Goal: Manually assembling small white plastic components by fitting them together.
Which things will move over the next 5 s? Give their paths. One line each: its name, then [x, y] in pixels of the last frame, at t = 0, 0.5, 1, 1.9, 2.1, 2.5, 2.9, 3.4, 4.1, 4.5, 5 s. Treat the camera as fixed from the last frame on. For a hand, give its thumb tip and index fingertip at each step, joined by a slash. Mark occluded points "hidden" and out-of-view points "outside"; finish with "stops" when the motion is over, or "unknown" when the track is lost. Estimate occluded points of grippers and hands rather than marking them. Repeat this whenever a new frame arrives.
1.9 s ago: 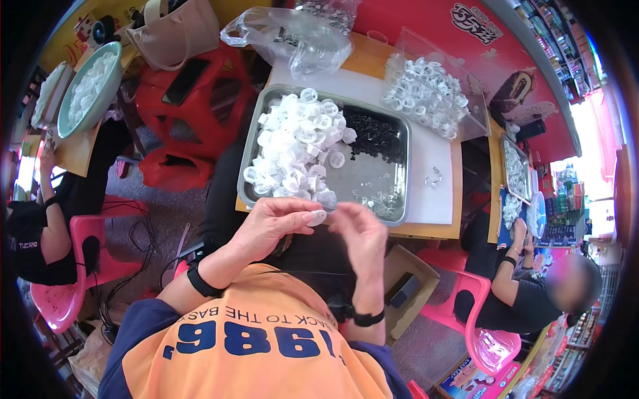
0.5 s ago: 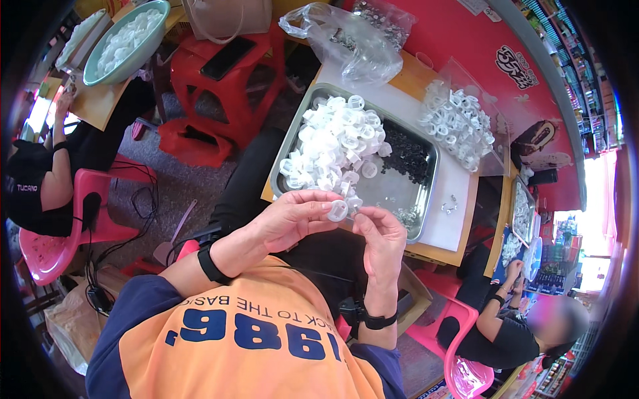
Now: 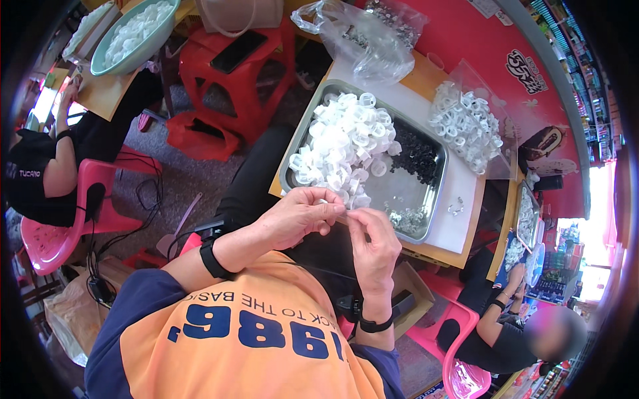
round white plastic housing: [327, 206] [326, 220] [340, 213] [344, 214] [347, 214] [342, 223] [340, 229] [340, 228] [344, 224] stops
small black insert: hidden hidden hidden hidden hidden hidden hidden [411, 177] [395, 208] [391, 211] [393, 216]
right hand: [349, 219]/[352, 212] [349, 224]/[352, 217] [344, 221]/[350, 215] [340, 225]/[350, 217] [335, 228]/[343, 215] [415, 185]/[416, 181] [411, 173]/[412, 172] [414, 181]/[414, 175] [400, 212]/[402, 203] [396, 216]/[393, 206] [396, 221]/[397, 212]

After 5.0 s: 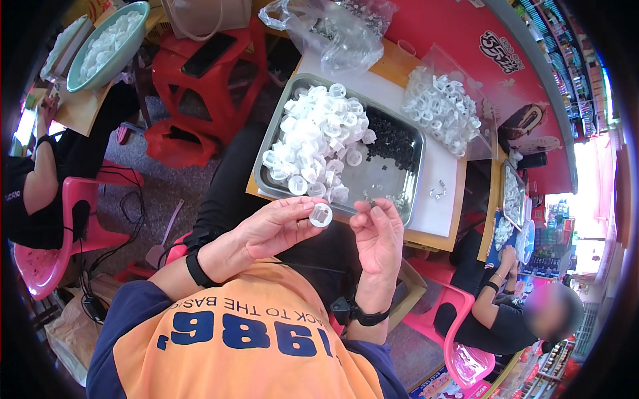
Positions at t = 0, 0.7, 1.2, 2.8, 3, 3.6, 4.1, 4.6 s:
round white plastic housing: [321, 215] [320, 216] [317, 221] [316, 230] [315, 230] [312, 243] [303, 255] [304, 262]
left hand: [308, 200]/[321, 201] [309, 201]/[322, 203] [307, 202]/[320, 206] [312, 209]/[313, 223] [312, 209]/[315, 224] [304, 244]/[308, 237] [293, 257]/[296, 253] [292, 267]/[294, 266]
right hand: [375, 208]/[375, 199] [379, 212]/[373, 213] [367, 217]/[366, 207] [325, 227]/[328, 216] [324, 228]/[327, 217] [313, 244]/[318, 238] [305, 258]/[309, 255] [308, 265]/[315, 269]

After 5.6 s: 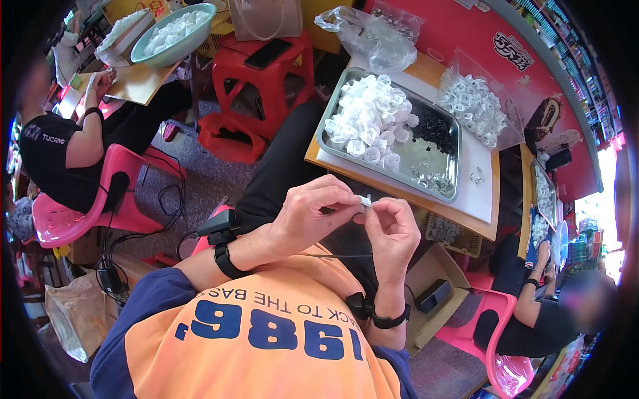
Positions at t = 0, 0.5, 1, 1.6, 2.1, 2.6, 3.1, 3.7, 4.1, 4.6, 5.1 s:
left hand: [352, 207]/[354, 198] [348, 207]/[345, 203] [356, 205]/[361, 198] [359, 209]/[368, 193] [354, 197]/[366, 187] [350, 204]/[358, 194] [350, 214]/[360, 208] [353, 213]/[361, 206] [353, 213]/[357, 207] [352, 211]/[357, 202] [349, 211]/[353, 203]
right hand: [365, 210]/[372, 205] [360, 209]/[366, 205] [367, 210]/[372, 203] [367, 206]/[374, 203] [369, 203]/[376, 193] [364, 208]/[374, 200] [363, 218]/[373, 221] [366, 215]/[376, 219] [364, 215]/[376, 219] [366, 210]/[375, 210] [364, 213]/[374, 212]

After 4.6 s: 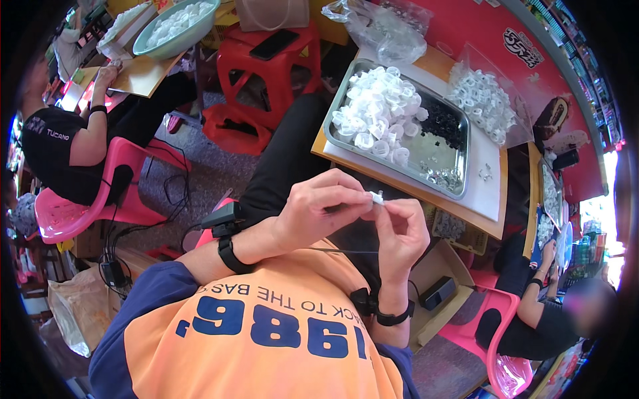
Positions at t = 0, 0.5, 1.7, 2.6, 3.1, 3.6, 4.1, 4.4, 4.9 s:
round white plastic housing: [375, 199] [373, 203] [377, 206] [514, 82] hidden hidden hidden hidden hidden
round white plastic housing: [410, 129] [410, 129] [410, 129] [410, 129] [415, 132] [363, 193] [360, 201] hidden hidden
small metal clip: hidden hidden hidden hidden hidden hidden [440, 165] [407, 172] [365, 198]
left hand: [359, 207]/[365, 198] [357, 207]/[361, 199] [366, 211]/[371, 197] [360, 210]/[375, 208] [359, 204]/[361, 213] [361, 193]/[375, 189] [359, 201]/[371, 201] [361, 181]/[366, 188] [363, 192]/[362, 196]
right hand: [374, 206]/[383, 206] [372, 210]/[382, 209] [373, 211]/[388, 209] [517, 85]/[516, 84] [423, 139]/[425, 141] [375, 199]/[375, 192] [441, 166]/[443, 163] [410, 172]/[406, 171] [366, 203]/[363, 201]

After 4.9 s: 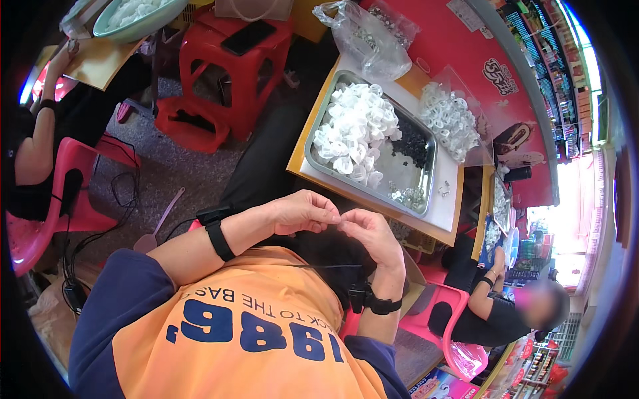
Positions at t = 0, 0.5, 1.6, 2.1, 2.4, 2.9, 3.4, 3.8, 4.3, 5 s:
left hand: [339, 215]/[337, 217] [332, 198]/[333, 202] [332, 199]/[344, 200] [332, 201]/[342, 205] [333, 202]/[341, 204] [329, 193]/[340, 201] [332, 193]/[345, 199] [334, 201]/[347, 210] [335, 210]/[351, 213] [336, 215]/[350, 217]
right hand: [340, 223]/[336, 220] [337, 212]/[342, 210] [346, 218]/[351, 213] [341, 221]/[345, 215] [338, 223]/[341, 217] [365, 202]/[372, 190] [356, 209]/[357, 198] [415, 185]/[416, 180] [409, 169]/[410, 164] [411, 164]/[412, 162]

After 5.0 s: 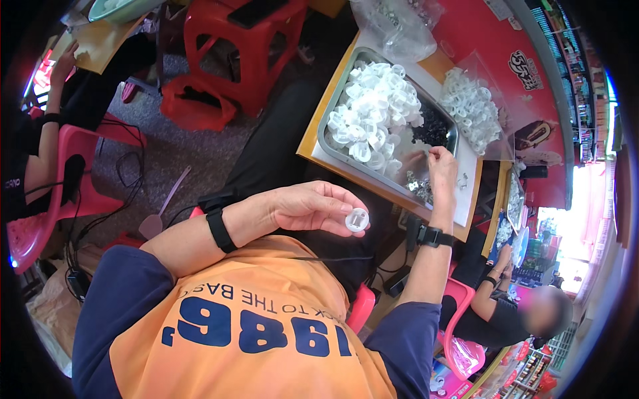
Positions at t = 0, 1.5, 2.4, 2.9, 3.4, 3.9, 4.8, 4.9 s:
small black insert: [428, 151] [380, 216] [378, 218] [358, 216] [354, 216] [366, 206] [355, 203] [355, 203]
left hand: [348, 207]/[364, 209] [352, 190]/[365, 205] [351, 197]/[364, 209] [352, 197]/[357, 213] [351, 202]/[355, 214] [352, 199]/[360, 206] [350, 201]/[348, 198] [350, 201]/[348, 198]
right hand: [430, 151]/[430, 149] [382, 221]/[386, 210] [378, 221]/[383, 212] [362, 220]/[365, 214] [359, 219]/[362, 215] [362, 215]/[365, 206] [359, 207]/[363, 201] [359, 207]/[363, 201]

